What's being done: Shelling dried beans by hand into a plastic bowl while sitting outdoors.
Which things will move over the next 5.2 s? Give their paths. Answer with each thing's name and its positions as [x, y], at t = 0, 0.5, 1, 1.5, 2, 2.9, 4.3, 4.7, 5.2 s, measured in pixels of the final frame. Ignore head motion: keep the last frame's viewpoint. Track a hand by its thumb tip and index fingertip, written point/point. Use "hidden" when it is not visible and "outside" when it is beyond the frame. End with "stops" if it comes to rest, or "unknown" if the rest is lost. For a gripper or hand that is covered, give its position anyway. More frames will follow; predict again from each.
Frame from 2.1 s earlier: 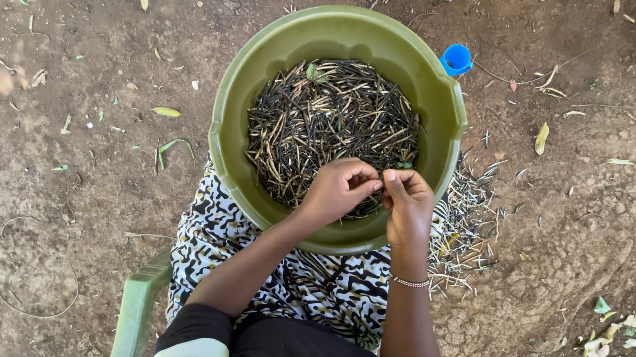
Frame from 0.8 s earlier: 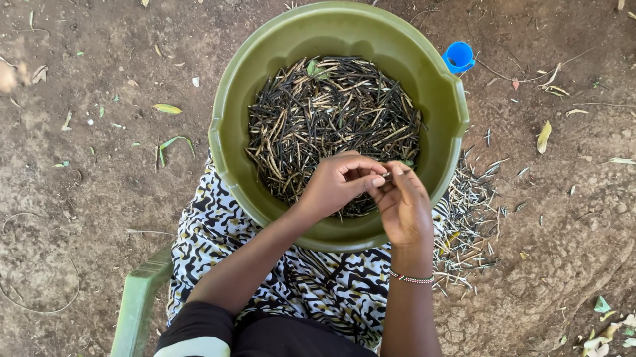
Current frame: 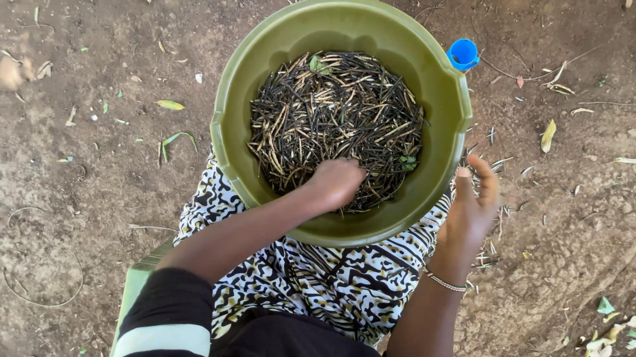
dark dried bean pod: hidden [367, 177] [384, 170] [389, 173] [385, 177] [387, 175] [382, 173] [372, 167] [375, 168]
left hand: [352, 189]/[352, 186] [365, 179]/[365, 181] [381, 174]/[386, 164] [383, 174]/[385, 176] [379, 179]/[384, 185] [381, 177]/[380, 171] [377, 172]/[379, 170] [367, 156]/[374, 157] [370, 160]/[372, 155]
right hand: [460, 171]/[471, 157] [419, 169]/[415, 157] [393, 170]/[392, 169] [393, 170]/[392, 166] [391, 171]/[386, 171] [398, 168]/[391, 166] [389, 168]/[391, 167] [375, 170]/[381, 170] [382, 168]/[392, 172]

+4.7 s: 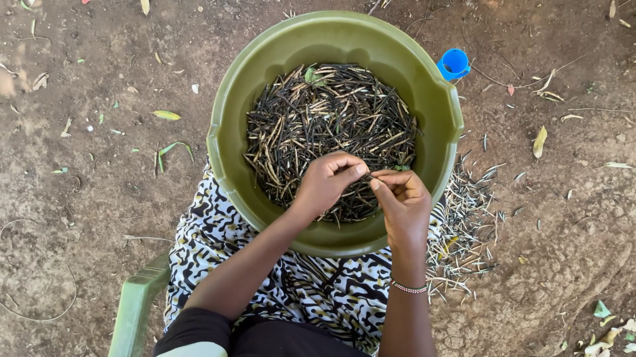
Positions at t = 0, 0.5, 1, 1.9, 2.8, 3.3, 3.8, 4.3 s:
dark dried bean pod: [369, 176] [372, 176] [375, 178] [375, 185] [375, 185] [375, 185] [362, 194] [367, 187]
left hand: [364, 165]/[370, 165] [366, 168]/[369, 164] [370, 172]/[377, 169] [375, 179]/[378, 173] [373, 180]/[376, 173] [371, 171]/[374, 166] [354, 156]/[361, 157] [355, 163]/[361, 158]
right hand: [372, 178]/[378, 179] [378, 177]/[388, 181] [378, 177]/[376, 178] [383, 179]/[375, 178] [387, 174]/[382, 176] [386, 175]/[382, 175] [367, 178]/[366, 177] [374, 174]/[371, 169]

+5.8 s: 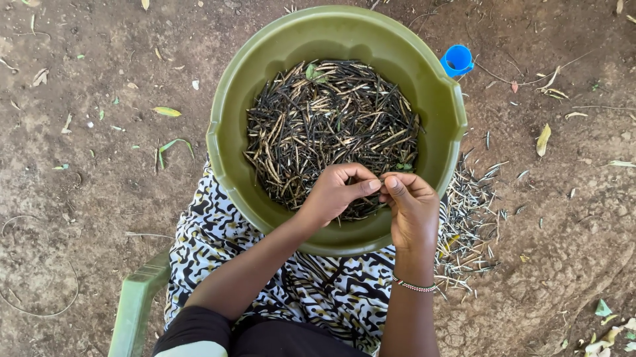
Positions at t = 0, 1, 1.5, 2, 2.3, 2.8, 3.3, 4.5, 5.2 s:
dark dried bean pod: [383, 185] [382, 179] [358, 182] hidden hidden hidden hidden hidden hidden
dark dried bean pod: hidden hidden hidden hidden hidden hidden [370, 181] [389, 171] [394, 171]
left hand: [380, 182]/[381, 184] [379, 178]/[377, 178] [349, 153]/[356, 164] [417, 233]/[422, 225] [477, 289]/[482, 267] [402, 188]/[404, 189] [364, 173]/[351, 183] [394, 165]/[396, 155] [392, 165]/[393, 149]
right hand: [389, 177]/[388, 176] [388, 176]/[391, 171] [357, 189]/[364, 169] [406, 174]/[399, 168] [406, 176]/[405, 170] [426, 179]/[422, 169] [430, 182]/[428, 170] [389, 174]/[378, 179] [398, 173]/[400, 172]

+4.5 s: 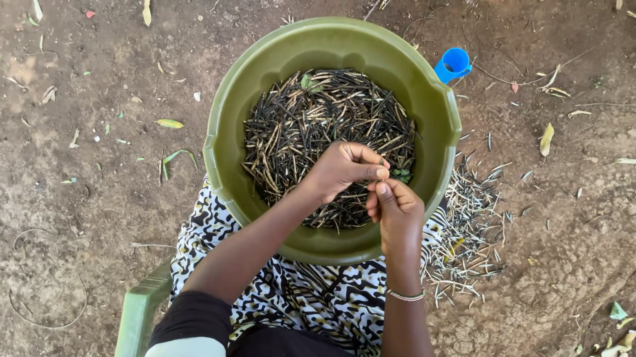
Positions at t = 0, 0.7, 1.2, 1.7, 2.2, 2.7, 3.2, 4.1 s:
dark dried bean pod: [383, 179] [387, 179] [378, 188] [380, 188] [376, 191] [376, 191] [364, 188] [386, 195]
left hand: [386, 173]/[388, 163] [384, 173]/[386, 157] [356, 170]/[365, 171] [373, 186]/[375, 185] [372, 191]/[374, 195] [373, 188]/[373, 197] [362, 170]/[367, 173] [386, 201]/[390, 198]
right hand: [382, 182]/[372, 187] [392, 181]/[394, 180] [395, 181]/[388, 180] [392, 183]/[389, 177] [384, 186]/[383, 182] [382, 185]/[381, 182] [367, 194]/[367, 188] [397, 186]/[391, 184]

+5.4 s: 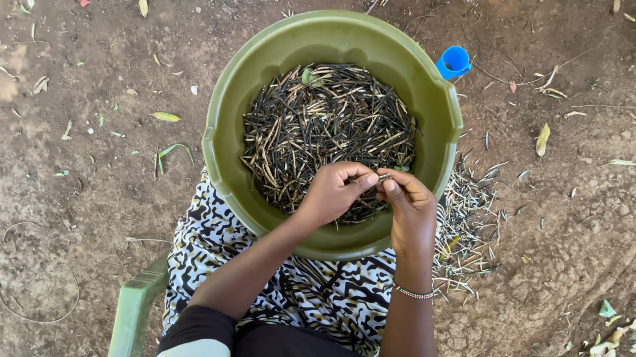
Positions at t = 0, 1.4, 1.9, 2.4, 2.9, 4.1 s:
dark dried bean pod: [384, 178] [386, 178] [399, 180] [363, 180] [377, 175] [381, 179]
left hand: [376, 176]/[381, 180] [375, 179]/[379, 176] [378, 176]/[382, 169] [364, 157]/[396, 158] [378, 178]/[376, 169] [380, 179]/[382, 173]
right hand: [385, 180]/[382, 170] [387, 180]/[382, 162] [422, 177]/[408, 173] [365, 181]/[362, 180] [378, 176]/[373, 176] [394, 172]/[378, 185]

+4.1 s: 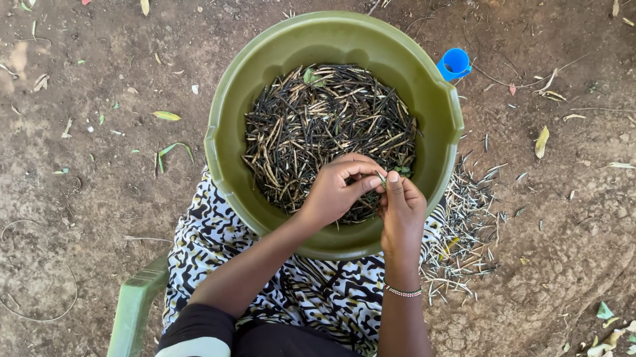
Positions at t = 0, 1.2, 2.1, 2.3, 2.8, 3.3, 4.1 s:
dark dried bean pod: [383, 179] [375, 177] [440, 194] [443, 192] [539, 217] hidden hidden
left hand: [382, 179]/[383, 173] [381, 180]/[385, 174] [367, 163]/[379, 166] [368, 163]/[380, 167] [333, 142]/[344, 140] [342, 147]/[352, 144] [382, 146]/[385, 140]
right hand: [396, 172]/[379, 185] [392, 173]/[388, 192] [459, 187]/[449, 194] [461, 184]/[450, 192] [550, 227]/[561, 218] [517, 212]/[539, 212] [451, 182]/[450, 175]

